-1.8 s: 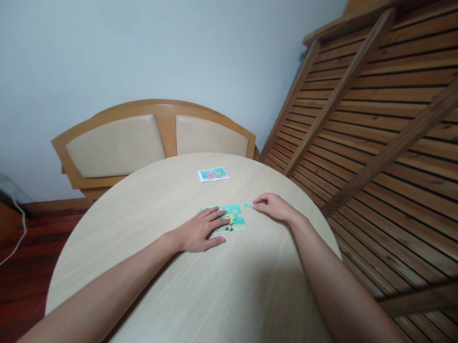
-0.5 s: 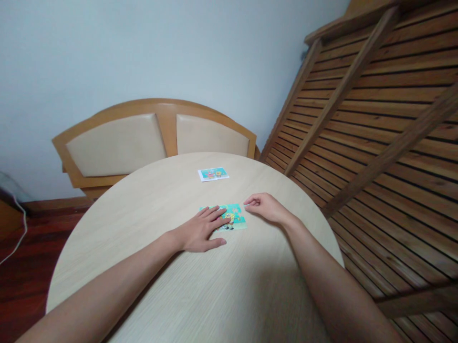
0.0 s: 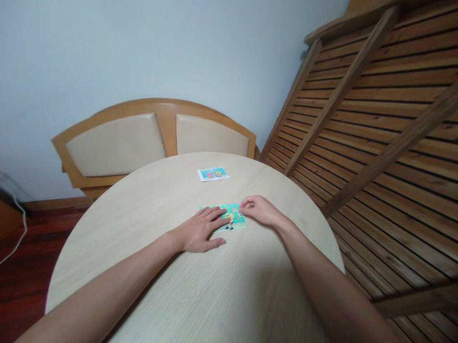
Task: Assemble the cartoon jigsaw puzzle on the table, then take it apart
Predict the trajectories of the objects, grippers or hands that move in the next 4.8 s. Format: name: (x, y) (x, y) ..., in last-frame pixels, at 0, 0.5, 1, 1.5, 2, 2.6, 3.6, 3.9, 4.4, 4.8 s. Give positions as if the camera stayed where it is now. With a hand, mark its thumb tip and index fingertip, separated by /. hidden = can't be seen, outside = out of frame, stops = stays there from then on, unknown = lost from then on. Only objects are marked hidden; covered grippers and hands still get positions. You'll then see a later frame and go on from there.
small turquoise puzzle piece: (246, 204) (246, 204) (246, 204) (246, 204) (246, 204) (246, 204) (236, 206) stops
right hand: (239, 211)/(239, 211) (237, 213)/(240, 213) (239, 211)/(240, 212) (245, 204)/(246, 205) (244, 205)/(244, 200) (247, 206)/(245, 204) (238, 208)/(233, 207) (237, 211)/(233, 209) (238, 211)/(235, 211) (238, 213)/(235, 214)

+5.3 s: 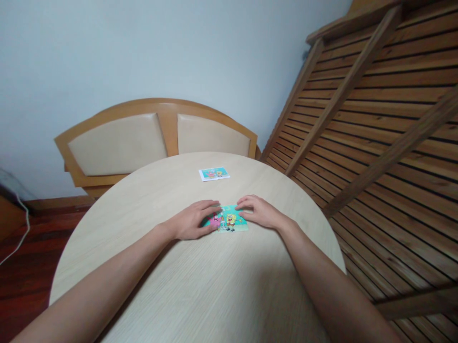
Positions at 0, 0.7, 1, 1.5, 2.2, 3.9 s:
cartoon jigsaw puzzle: (225, 219) (224, 219) (223, 219) (220, 217) (250, 190) (246, 173)
left hand: (216, 227)/(223, 210) (211, 223)/(215, 207) (211, 224)/(215, 207) (212, 219)/(214, 205) (209, 211)/(208, 200) (209, 216)/(210, 202)
right hand: (239, 214)/(234, 211) (238, 215)/(234, 212) (231, 224)/(228, 211) (229, 227)/(226, 210) (235, 201)/(247, 190) (229, 217)/(234, 201)

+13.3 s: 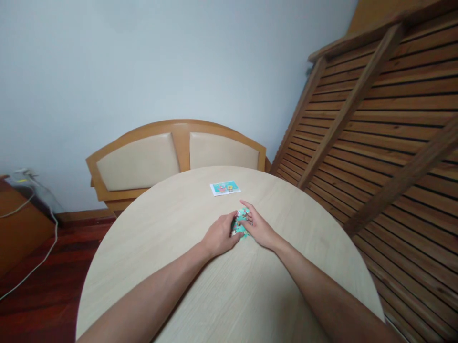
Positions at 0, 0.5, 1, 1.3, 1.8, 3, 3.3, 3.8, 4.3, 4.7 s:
cartoon jigsaw puzzle: (241, 224) (230, 230) (227, 236) (226, 235) (226, 235) (222, 237) (220, 239) (220, 242) stops
left hand: (241, 235)/(238, 213) (227, 226)/(230, 219) (220, 243)/(228, 233) (220, 226)/(227, 221) (219, 237)/(223, 224) (205, 252)/(209, 244) (206, 252)/(209, 243) (208, 251)/(213, 242) (208, 250)/(214, 247) (210, 247)/(216, 247)
right hand: (240, 221)/(238, 203) (230, 236)/(230, 225) (232, 226)/(231, 227) (234, 220)/(230, 217) (231, 244)/(228, 226) (227, 237)/(224, 234) (220, 247)/(216, 236) (221, 248)/(219, 243) stops

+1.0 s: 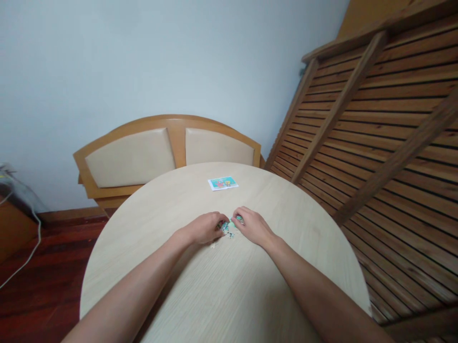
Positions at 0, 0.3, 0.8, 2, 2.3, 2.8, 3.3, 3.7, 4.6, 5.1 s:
cartoon jigsaw puzzle: (228, 227) (228, 225) (228, 225) (224, 228) (222, 230) (222, 232) (221, 234) (223, 235) (226, 233) (228, 227)
left hand: (222, 234)/(229, 224) (222, 217)/(228, 213) (221, 227)/(225, 216) (208, 242)/(211, 235) (209, 242)/(211, 235) (211, 241)/(214, 233) (210, 240)/(216, 237) (213, 237)/(218, 237) (220, 242)/(221, 238) (222, 227)/(225, 228)
right hand: (233, 218)/(232, 219) (235, 211)/(231, 209) (232, 234)/(229, 218) (228, 227)/(226, 225) (223, 237)/(218, 227) (223, 238)/(222, 234) (225, 239)/(221, 234) (225, 240)/(222, 236) (229, 235)/(228, 232) (231, 228)/(228, 226)

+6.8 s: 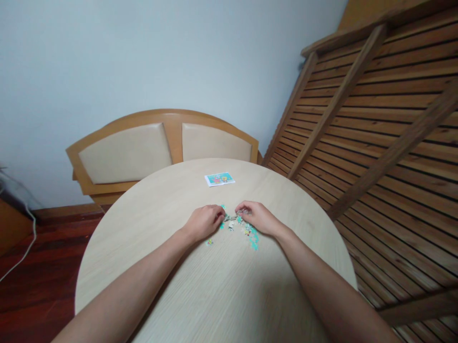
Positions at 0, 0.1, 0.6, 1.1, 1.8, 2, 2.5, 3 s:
left hand: (222, 217)/(224, 219) (222, 215)/(224, 215) (227, 222)/(230, 222) (236, 231)/(237, 218) (228, 218)/(227, 221) (228, 215)/(224, 221) (227, 221)/(227, 220) (230, 223)/(231, 218)
right hand: (239, 215)/(235, 213) (242, 212)/(238, 209) (244, 233)/(239, 226) (248, 235)/(240, 215) (243, 220)/(236, 219) (237, 223)/(232, 217) (230, 221)/(229, 220) (245, 229)/(244, 216)

